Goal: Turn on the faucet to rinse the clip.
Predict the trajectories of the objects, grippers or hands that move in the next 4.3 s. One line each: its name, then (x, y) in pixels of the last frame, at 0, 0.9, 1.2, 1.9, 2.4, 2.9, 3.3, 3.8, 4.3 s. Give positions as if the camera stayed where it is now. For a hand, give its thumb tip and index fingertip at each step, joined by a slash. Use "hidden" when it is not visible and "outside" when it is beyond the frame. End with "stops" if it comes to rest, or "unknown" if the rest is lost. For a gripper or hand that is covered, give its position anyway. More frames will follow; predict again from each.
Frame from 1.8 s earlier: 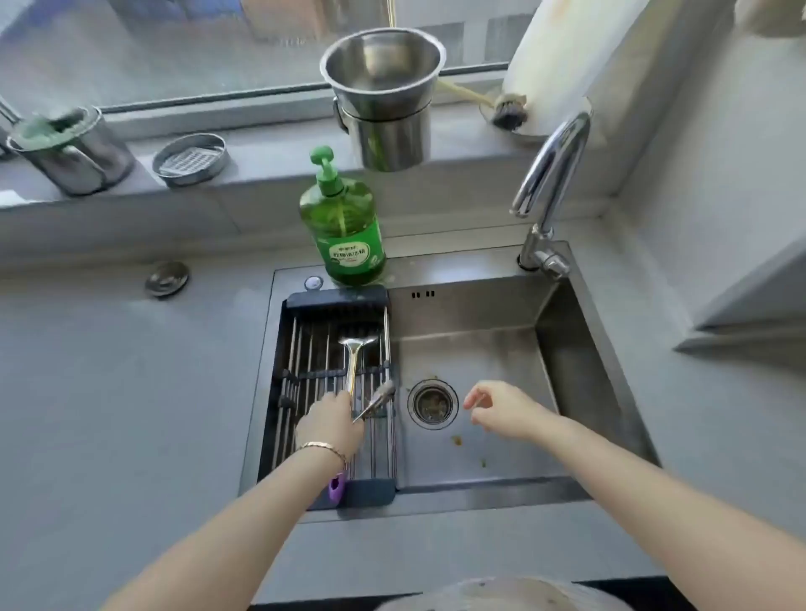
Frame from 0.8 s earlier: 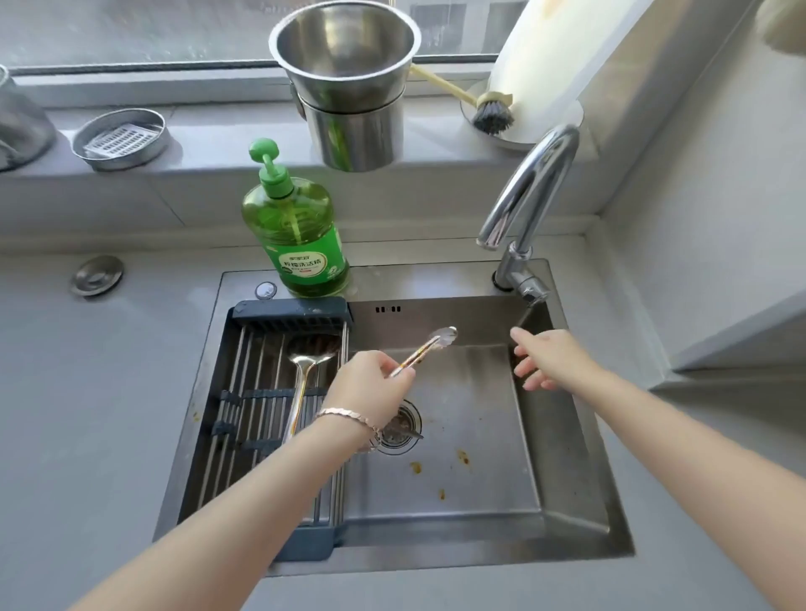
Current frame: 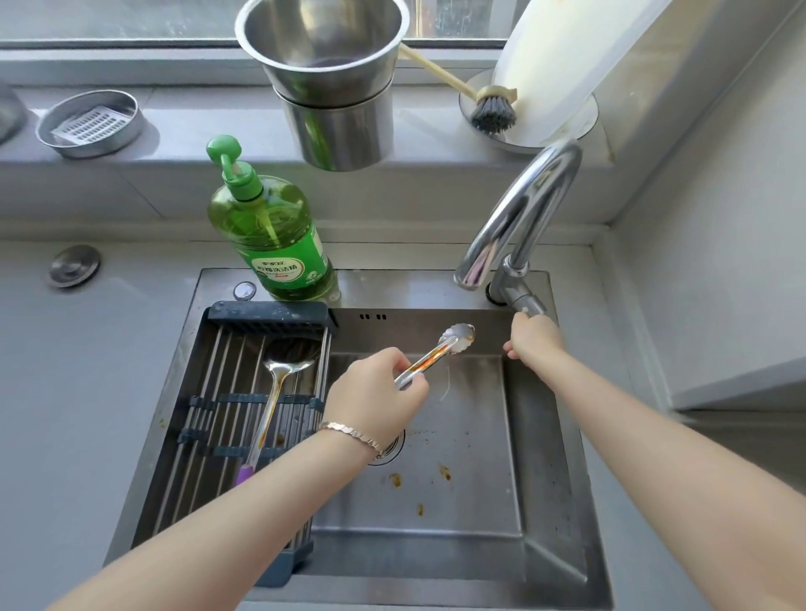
metal tongs: (422, 365) (398, 378) (391, 388) (381, 379) (438, 355) (363, 426) (399, 421) (400, 397) (395, 384)
left hand: (413, 370)/(409, 377) (396, 384)/(384, 392) (386, 400)/(373, 408) (387, 381)/(370, 394) (436, 364)/(436, 391) (316, 385)/(336, 404) (374, 445)/(390, 459) (380, 417)/(395, 431) (376, 390)/(394, 417)
right hand: (526, 319)/(515, 335) (397, 353)/(398, 351) (403, 352)/(403, 350) (395, 360)/(398, 352) (449, 335)/(450, 335) (415, 382)/(400, 386) (438, 336)/(414, 369) (393, 350)/(393, 366) (386, 345)/(388, 360)

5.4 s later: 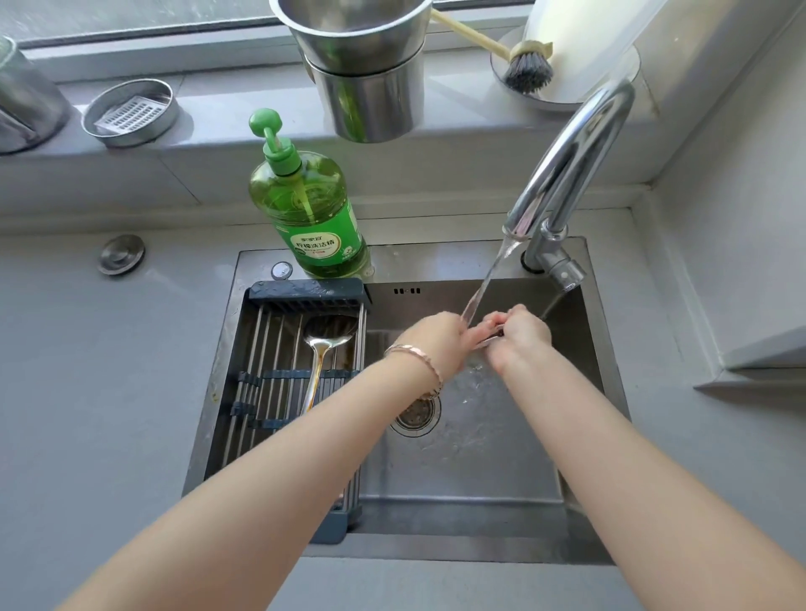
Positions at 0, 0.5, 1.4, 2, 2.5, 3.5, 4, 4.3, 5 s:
metal tongs: (489, 338) (480, 332) (476, 384) (481, 403) (469, 437) stops
steel spatula with purple handle: (311, 391) (311, 391) (311, 391) (315, 384) (268, 429) (307, 474) (370, 452) (426, 429) (411, 417)
left hand: (480, 330)/(463, 336) (470, 318)/(436, 362) (444, 413)/(435, 396) (342, 411)/(329, 384) (298, 429)/(291, 446) (360, 425)/(325, 442) (404, 404)/(370, 423) (425, 393)/(405, 405) (407, 384)/(393, 394)
right hand: (508, 309)/(504, 313) (478, 290)/(487, 308) (465, 394)/(484, 410) (500, 422)/(520, 409) (478, 436)/(473, 429) (424, 389)/(431, 324) (477, 325)/(524, 310) (483, 356)/(522, 354) (479, 331)/(464, 331)

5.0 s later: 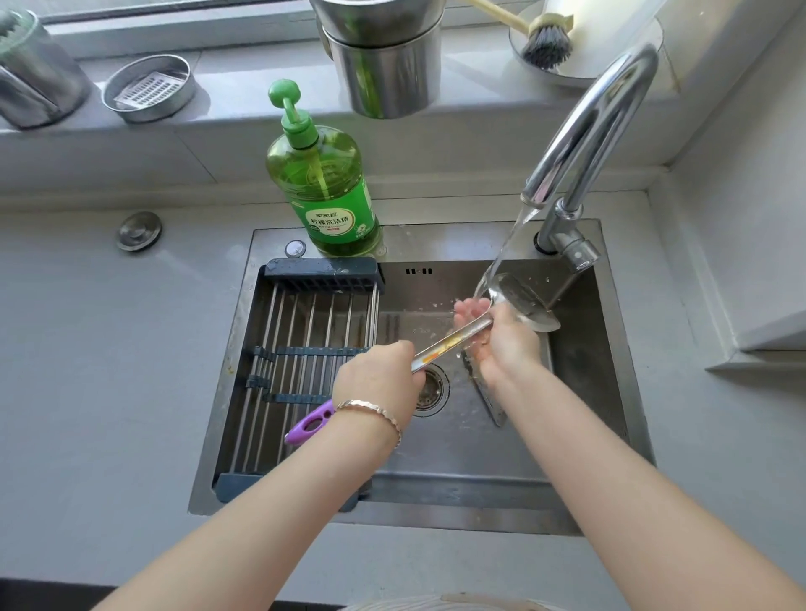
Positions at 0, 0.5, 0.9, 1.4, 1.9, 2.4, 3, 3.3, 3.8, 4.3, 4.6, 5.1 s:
steel spatula with purple handle: (435, 352) (437, 346) (485, 323) (491, 325) (478, 327) (430, 357) (380, 374) (381, 369) (390, 375) (434, 353) (495, 301) (494, 336)
left hand: (419, 355)/(405, 365) (427, 350)/(410, 358) (485, 317)/(474, 356) (466, 342)/(482, 346) (461, 340)/(484, 340) (427, 377)/(408, 394) (380, 394)/(345, 383) (380, 388)/(343, 379) (399, 373)/(361, 365) (438, 363)/(405, 345) (487, 300)/(452, 309) (491, 300)/(450, 317)
right hand: (491, 306)/(476, 306) (468, 319)/(458, 315) (494, 311)/(488, 303) (515, 301)/(510, 290) (504, 298)/(499, 287) (467, 329)/(456, 320) (502, 385)/(498, 328) (490, 400)/(490, 360) (458, 368)/(479, 311) (450, 374)/(440, 346) (527, 356)/(512, 333) (535, 377)/(517, 371)

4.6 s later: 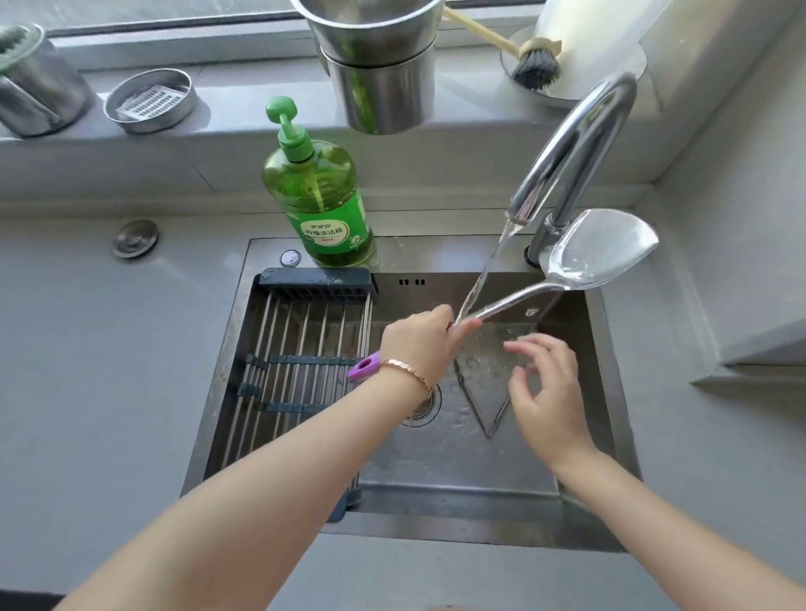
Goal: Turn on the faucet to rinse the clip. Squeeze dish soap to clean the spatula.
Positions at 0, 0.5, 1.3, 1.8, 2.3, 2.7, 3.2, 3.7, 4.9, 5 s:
steel spatula with purple handle: (485, 312) (482, 348) (421, 387) (387, 389) (308, 304) (310, 301) (311, 302) (322, 328) (401, 397) (398, 405)
left hand: (478, 312)/(443, 319) (482, 311)/(442, 327) (419, 388)/(385, 403) (376, 402)/(358, 408) (328, 295)/(313, 326) (331, 290)/(314, 320) (332, 292)/(308, 319) (351, 315)/(314, 355) (440, 385)/(382, 422) (441, 392)/(381, 428)
right hand: (516, 367)/(502, 344) (525, 388)/(507, 381) (528, 307)/(531, 273) (430, 398)/(449, 396) (287, 120)/(307, 172) (277, 113)/(272, 129) (274, 113)/(270, 130) (402, 228)/(389, 238) (448, 440)/(457, 332) (495, 372)/(516, 284)

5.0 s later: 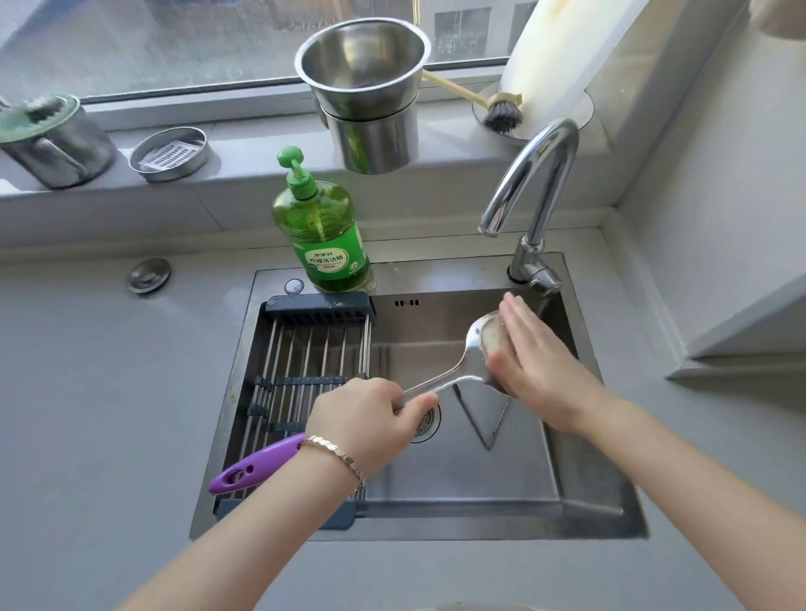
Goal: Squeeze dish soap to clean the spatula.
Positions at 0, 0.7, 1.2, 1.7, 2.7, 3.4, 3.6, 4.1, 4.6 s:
steel spatula with purple handle: (401, 399) (406, 400) (408, 391) (408, 392) (415, 403) (408, 433) (406, 434) (413, 430) (385, 400)
left hand: (437, 386)/(386, 421) (438, 385)/(392, 427) (433, 377)/(391, 425) (433, 378)/(395, 426) (439, 390)/(399, 435) (441, 426)/(390, 456) (444, 427)/(392, 456) (451, 420)/(397, 448) (418, 386)/(376, 423)
right hand: (480, 360)/(496, 292) (435, 422)/(448, 348) (449, 410)/(470, 334) (454, 415)/(477, 342) (501, 353)/(507, 353) (524, 327)/(540, 375) (468, 355)/(507, 365) (450, 372)/(489, 321) (421, 408)/(428, 344)

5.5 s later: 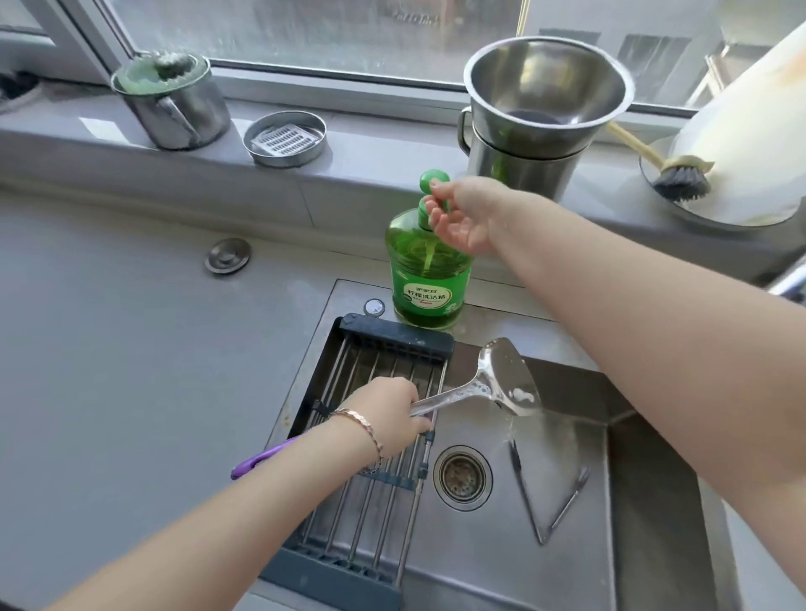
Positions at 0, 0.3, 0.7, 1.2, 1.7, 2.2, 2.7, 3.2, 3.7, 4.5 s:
steel spatula with purple handle: (418, 408) (421, 418) (407, 410) (409, 406) (401, 393) (448, 448) (622, 510) (617, 531) (605, 551) outside
left hand: (432, 413)/(417, 414) (431, 423)/(422, 422) (422, 413)/(407, 414) (418, 404)/(415, 402) (393, 401)/(394, 394) (432, 469)/(431, 468) (544, 538)/(533, 560) (552, 569)/(540, 565) (551, 591)/(535, 601) outside
right hand: (426, 186)/(423, 206) (429, 192)/(428, 206) (429, 196)/(426, 210) (423, 180)/(428, 197) (422, 174)/(422, 202) (562, 348)/(520, 361) (518, 609)/(534, 483) outside/(548, 530) (672, 576)/(606, 528) outside

